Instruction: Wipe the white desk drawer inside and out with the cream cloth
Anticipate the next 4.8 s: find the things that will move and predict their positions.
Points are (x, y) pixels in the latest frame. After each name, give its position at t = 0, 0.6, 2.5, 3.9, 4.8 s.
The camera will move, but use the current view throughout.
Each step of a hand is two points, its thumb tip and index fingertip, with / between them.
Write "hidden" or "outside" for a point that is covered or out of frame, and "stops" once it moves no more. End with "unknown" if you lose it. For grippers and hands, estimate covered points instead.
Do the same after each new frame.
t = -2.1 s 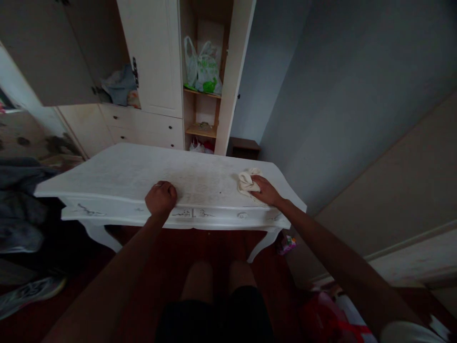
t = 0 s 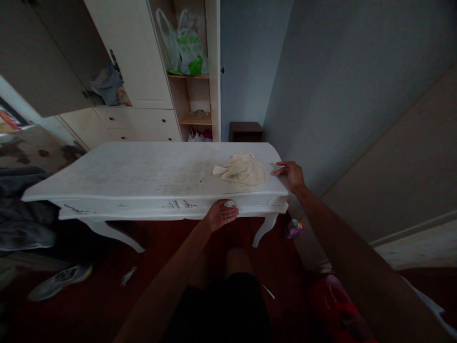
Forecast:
cream cloth: (243, 171) (243, 171) (243, 171) hidden (254, 227)
white desk drawer: (231, 204) (230, 218) (234, 250) (231, 248) (232, 246)
left hand: (227, 202)/(234, 206) (229, 231)/(238, 237) (237, 296)/(240, 297) (233, 297)/(240, 300) (233, 298)/(241, 304)

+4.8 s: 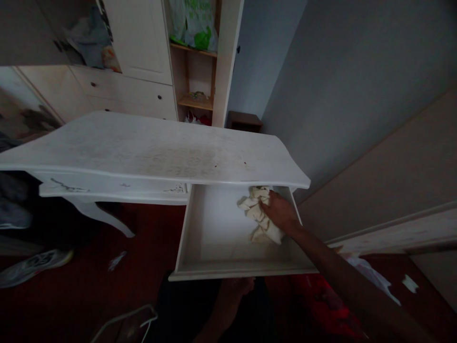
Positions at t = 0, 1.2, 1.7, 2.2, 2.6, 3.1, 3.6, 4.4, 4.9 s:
cream cloth: (260, 214) (202, 216) (184, 267) (244, 265) (280, 243) (265, 206) (267, 215) (256, 214) (249, 214)
right hand: (259, 201)/(263, 196) (198, 211)/(197, 194) (199, 271)/(183, 272) (260, 280)/(243, 277) (289, 245)/(276, 247) (267, 201)/(261, 199) (267, 205)/(270, 200) unknown

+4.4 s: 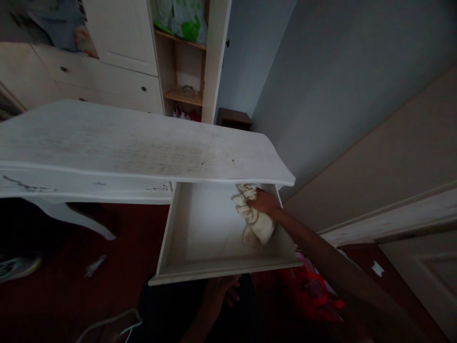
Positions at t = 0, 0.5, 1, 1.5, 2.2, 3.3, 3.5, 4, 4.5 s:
cream cloth: (244, 212) (237, 212) (202, 215) (194, 231) (188, 252) (249, 243) (250, 238) (256, 218) (230, 208)

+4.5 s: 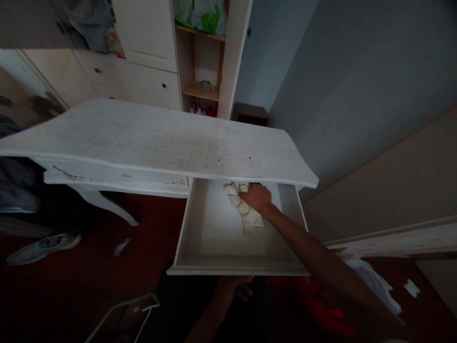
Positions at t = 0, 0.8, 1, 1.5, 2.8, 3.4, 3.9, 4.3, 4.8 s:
cream cloth: (244, 206) (218, 236) (245, 204) (252, 152) (263, 154) stops
white desk drawer: (243, 227) (244, 229) (244, 229) (241, 228) (246, 224) (248, 224) (250, 215) (246, 196) (243, 187)
left hand: (250, 275)/(251, 278) (248, 275)/(249, 280) (248, 274)/(250, 277) (248, 272)/(249, 277) (233, 276)/(242, 278) (247, 272)/(248, 276) (253, 245)/(257, 254) (247, 203)/(248, 213) (241, 184)/(244, 189)
right hand: (242, 192)/(248, 189) (223, 234)/(210, 219) (249, 203)/(239, 181) (258, 162)/(253, 146) unknown

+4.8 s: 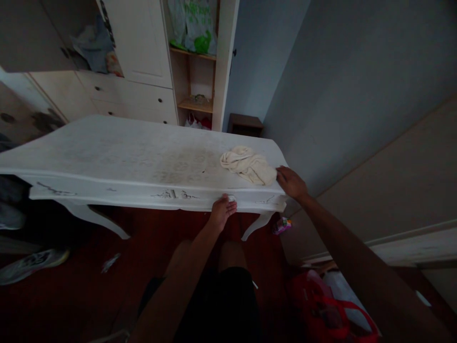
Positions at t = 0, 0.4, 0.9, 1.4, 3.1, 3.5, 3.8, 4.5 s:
cream cloth: (248, 165) (248, 165) (252, 167) (248, 172) hidden (274, 213) (262, 212) hidden

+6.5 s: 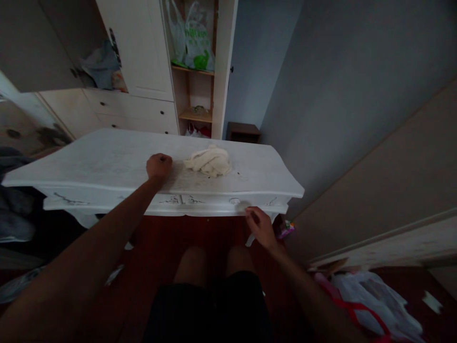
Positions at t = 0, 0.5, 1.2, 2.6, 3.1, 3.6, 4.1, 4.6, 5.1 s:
cream cloth: (209, 162) (209, 162) (209, 162) (209, 162) (213, 162) (226, 179) (219, 211) (217, 212) (209, 211)
white desk drawer: (234, 201) (234, 202) (235, 217) (238, 246) (238, 247) (238, 247) (239, 245) (242, 247) (243, 249)
left hand: (169, 159)/(170, 160) (168, 159)/(167, 158) (166, 159)/(166, 157) (169, 159)/(171, 160) (222, 156)/(208, 139) (234, 195)/(234, 175) (217, 219)/(212, 203) (225, 218)/(212, 215) (224, 225)/(217, 210)
right hand: (250, 210)/(245, 209) (238, 198)/(229, 203) (241, 230)/(234, 238) (239, 288)/(232, 297) unknown

